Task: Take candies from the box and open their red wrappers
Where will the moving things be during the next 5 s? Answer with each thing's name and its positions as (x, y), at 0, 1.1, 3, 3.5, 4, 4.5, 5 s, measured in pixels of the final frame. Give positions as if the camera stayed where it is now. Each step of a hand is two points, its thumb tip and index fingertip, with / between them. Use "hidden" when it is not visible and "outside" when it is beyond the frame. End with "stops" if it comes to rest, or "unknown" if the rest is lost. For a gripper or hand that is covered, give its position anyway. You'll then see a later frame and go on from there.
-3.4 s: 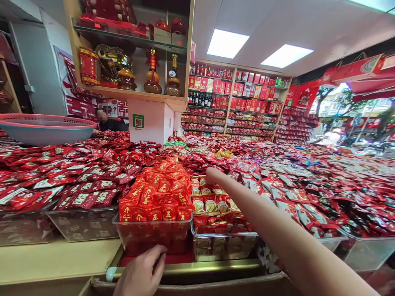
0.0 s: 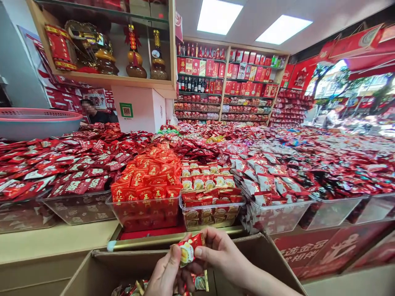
red and gold wrapped candy: (189, 248) (201, 159) hidden hidden hidden hidden hidden
right hand: (196, 252)/(196, 247) (203, 154)/(202, 153) (203, 165)/(202, 167) unknown

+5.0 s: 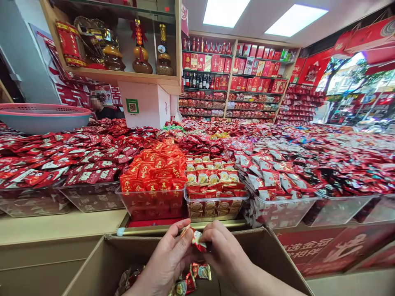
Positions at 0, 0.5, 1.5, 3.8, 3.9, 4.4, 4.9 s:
red and gold wrapped candy: (197, 240) (196, 244) (215, 136) hidden hidden hidden hidden
red and white durian candy packet: hidden hidden hidden hidden (198, 241) (195, 240) (193, 225)
left hand: (193, 231)/(191, 221) (191, 233)/(190, 217) (169, 223)/(172, 212) (175, 222)/(180, 216) (182, 225)/(189, 221) (192, 231)/(194, 238) (201, 237)/(194, 224)
right hand: (204, 249)/(201, 246) (203, 246)/(209, 241) (218, 137)/(218, 137) unknown

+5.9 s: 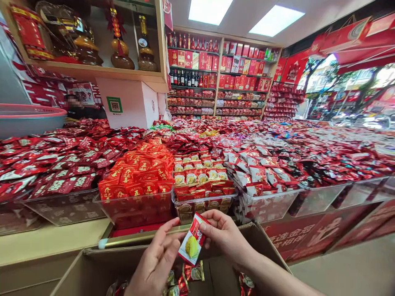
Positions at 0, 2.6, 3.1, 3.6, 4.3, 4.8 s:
red and gold wrapped candy: hidden hidden (178, 246) (181, 240) (186, 237) (199, 167)
left hand: (178, 240)/(178, 220) (160, 235)/(167, 223) (181, 251)/(188, 239) (182, 247)/(185, 230) (183, 244)/(178, 239) (157, 222)/(158, 217)

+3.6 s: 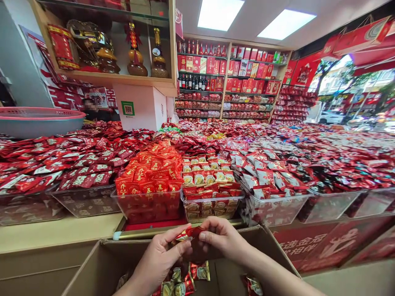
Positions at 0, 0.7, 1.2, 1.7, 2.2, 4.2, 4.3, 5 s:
red and gold wrapped candy: (189, 235) (194, 233) (207, 167) (188, 164) (191, 164) hidden hidden hidden
left hand: (190, 242)/(193, 227) (192, 239)/(187, 235) (167, 219)/(167, 214) (167, 226)/(172, 221) (167, 227)/(172, 222) (168, 228)/(173, 224) (169, 228)/(174, 222) (187, 234)/(191, 223)
right hand: (201, 236)/(202, 235) (204, 233)/(206, 227) (212, 164)/(214, 168) (191, 161)/(191, 158) (193, 161)/(192, 159) unknown

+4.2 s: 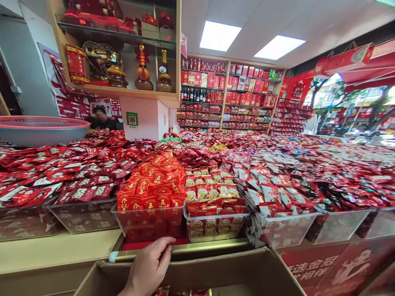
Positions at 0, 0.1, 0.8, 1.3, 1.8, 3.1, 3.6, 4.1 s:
red and gold wrapped candy: hidden hidden (195, 265) (195, 254) (202, 171) hidden hidden hidden
left hand: (171, 249)/(176, 243) (173, 249)/(177, 241) (192, 257)/(196, 243) (187, 249)/(195, 250) (174, 240)/(175, 251) (173, 245)/(175, 253) (187, 276)/(191, 260) (191, 269)/(194, 255)

